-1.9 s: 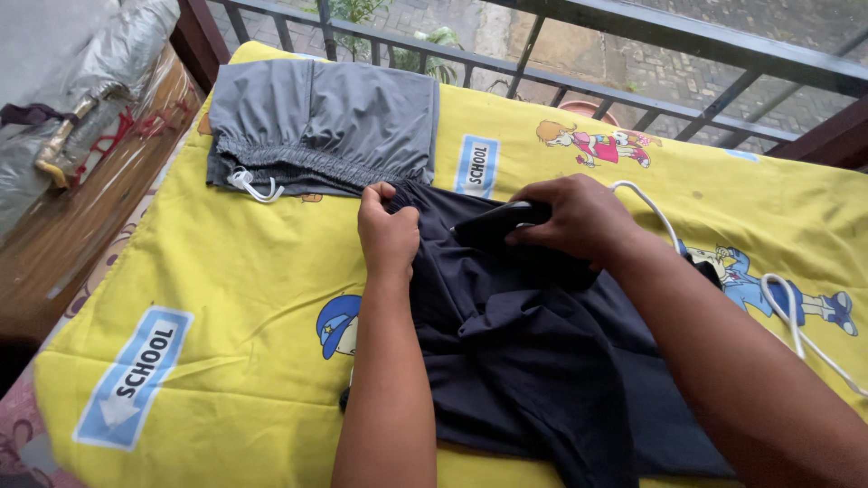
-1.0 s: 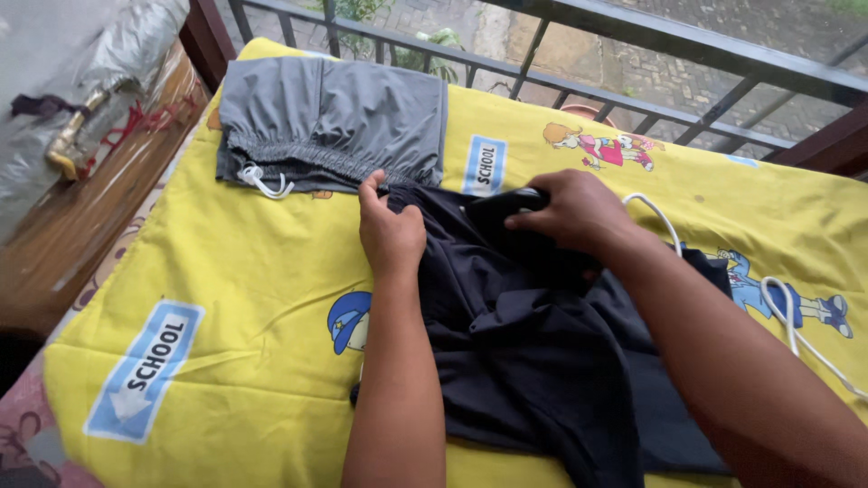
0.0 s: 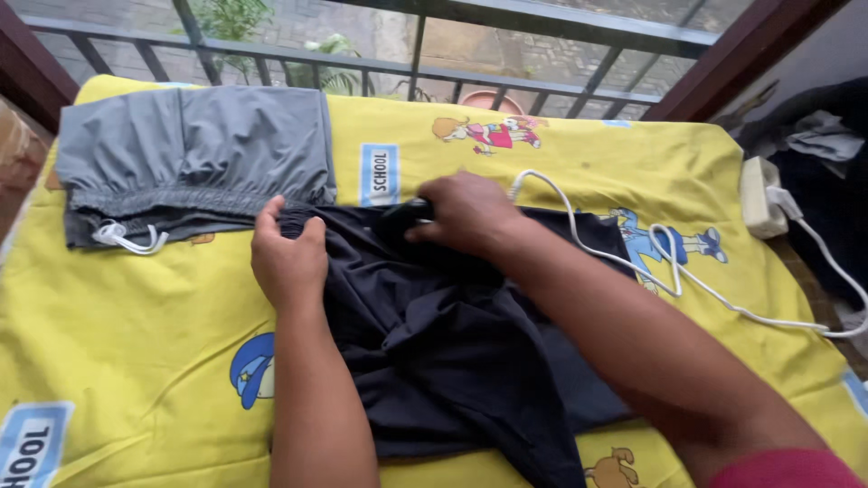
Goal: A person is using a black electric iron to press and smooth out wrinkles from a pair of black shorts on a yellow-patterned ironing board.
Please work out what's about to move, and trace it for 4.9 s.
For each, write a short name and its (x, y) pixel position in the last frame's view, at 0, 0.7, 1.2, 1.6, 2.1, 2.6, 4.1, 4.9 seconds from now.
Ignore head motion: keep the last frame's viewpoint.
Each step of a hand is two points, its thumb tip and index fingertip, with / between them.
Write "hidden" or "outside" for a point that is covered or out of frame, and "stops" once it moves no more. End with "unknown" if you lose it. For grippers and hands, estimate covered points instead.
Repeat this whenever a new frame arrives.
black electric iron: (434, 241) (562, 266) (609, 281) (674, 242) (731, 260) (753, 261) stops
black shorts: (454, 336) (465, 333) (463, 329) (473, 327) (476, 325) (487, 335) (491, 325) (490, 333)
left hand: (312, 225)/(282, 201) (306, 219)/(275, 200) (307, 212)/(265, 197) (296, 214)/(270, 200) (300, 229)/(295, 196) (300, 226)/(295, 199) (313, 232)/(294, 196) (630, 389)/(629, 390)
right hand: (411, 235)/(425, 212) (542, 238)/(561, 223) (607, 246)/(637, 239) (680, 205)/(703, 215) (748, 278)/(758, 278) (476, 403)/(481, 367) (618, 214)/(610, 212) (595, 224)/(587, 225)

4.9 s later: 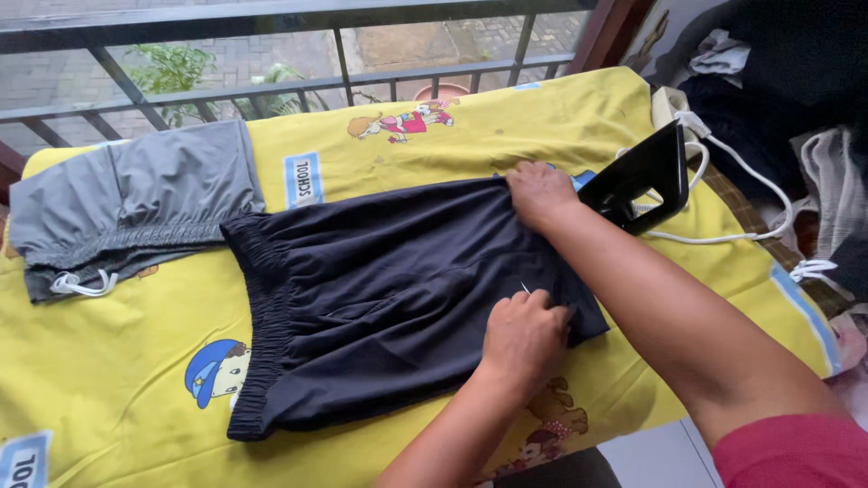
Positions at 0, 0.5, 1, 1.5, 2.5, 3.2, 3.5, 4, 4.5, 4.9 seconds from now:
black shorts: (407, 298) (411, 293) (480, 289) (421, 316) (397, 309) (485, 296) stops
left hand: (559, 326)/(559, 328) (607, 340)/(591, 311) (632, 307)/(619, 280) (389, 363)/(356, 352) (478, 422)/(427, 342) (587, 363)/(565, 322) (517, 356)/(454, 289) (562, 366)/(495, 282) (580, 386)/(520, 293) (545, 350)/(472, 286)
right hand: (518, 184)/(514, 187) (516, 183)/(514, 178) (574, 135)/(554, 122) (402, 166)/(391, 149) (376, 209)/(386, 172) (477, 204)/(479, 165) (414, 253)/(412, 212) (434, 224)/(433, 184) (454, 232)/(474, 189) (668, 210)/(698, 210)

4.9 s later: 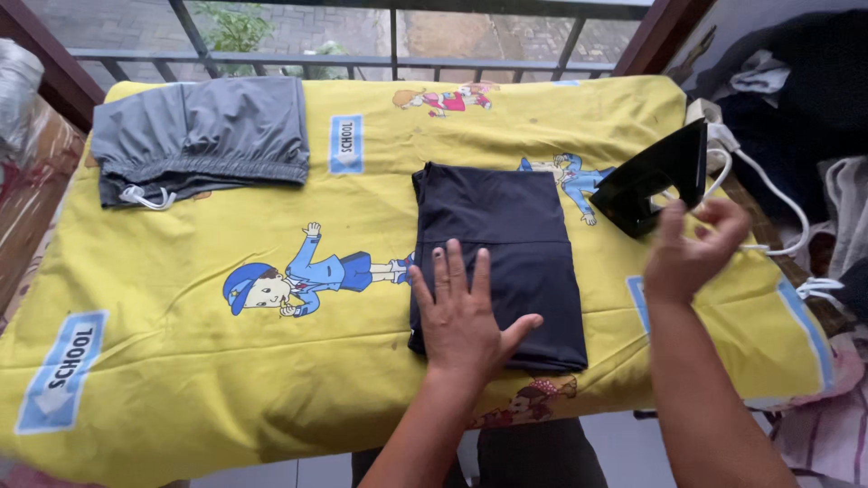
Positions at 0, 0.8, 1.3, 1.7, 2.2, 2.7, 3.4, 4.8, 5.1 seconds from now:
black electric iron: (654, 182) (493, 232) (477, 220) (465, 193) (525, 210) (537, 215) (546, 246) (524, 331) (511, 333)
left hand: (541, 317)/(483, 250) (530, 336)/(465, 260) (522, 338)/(462, 267) (521, 336)/(462, 266) (521, 338)/(463, 266) (522, 342)/(465, 266) (521, 340)/(466, 265) (477, 279)/(442, 251) (454, 269)/(434, 247)
right hand: (678, 205)/(706, 207) (479, 231)/(504, 209) (473, 213)/(478, 181) (447, 182)/(470, 158) (497, 198)/(523, 182) (515, 190)/(545, 181) (515, 211)/(554, 229) (514, 341)/(520, 320) (499, 341)/(509, 320)

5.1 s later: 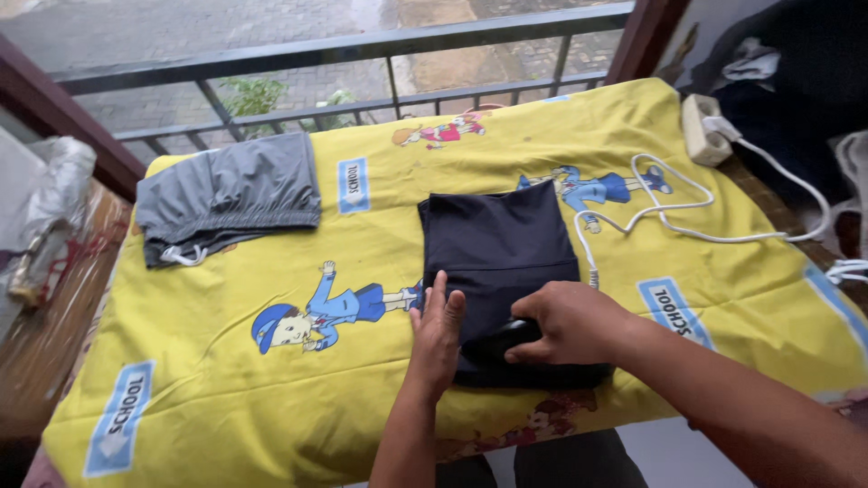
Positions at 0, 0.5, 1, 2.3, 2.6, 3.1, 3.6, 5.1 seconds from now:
black electric iron: (522, 346) (500, 345) (502, 334) (545, 241) (557, 227) (589, 308) (583, 231) (645, 192)
left hand: (459, 289)/(443, 270) (382, 287)/(413, 270) (461, 296)/(448, 259) (535, 339)/(472, 276) (533, 337)/(472, 276) (532, 341)/(474, 281) (530, 338)/(481, 278) (589, 339)/(494, 243)
right hand: (511, 355)/(520, 334) (487, 349)/(502, 331) (472, 342)/(504, 321) (510, 215)/(540, 203) (523, 194)/(561, 194) (567, 270)/(599, 275) (555, 189)/(589, 193) (549, 239)/(545, 236)

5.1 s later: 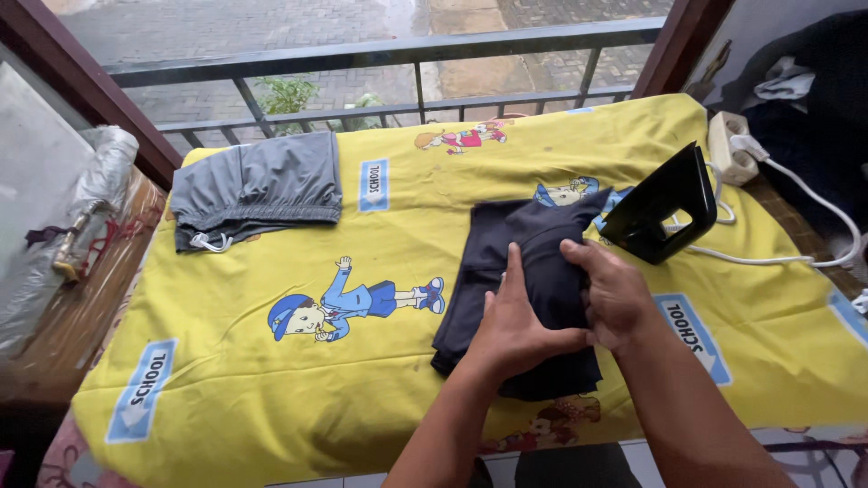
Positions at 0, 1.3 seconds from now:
black shorts: (522, 287) (495, 276)
left hand: (596, 346)/(508, 247) (437, 294)/(436, 287)
right hand: (563, 247)/(560, 243) (493, 289)/(515, 250)

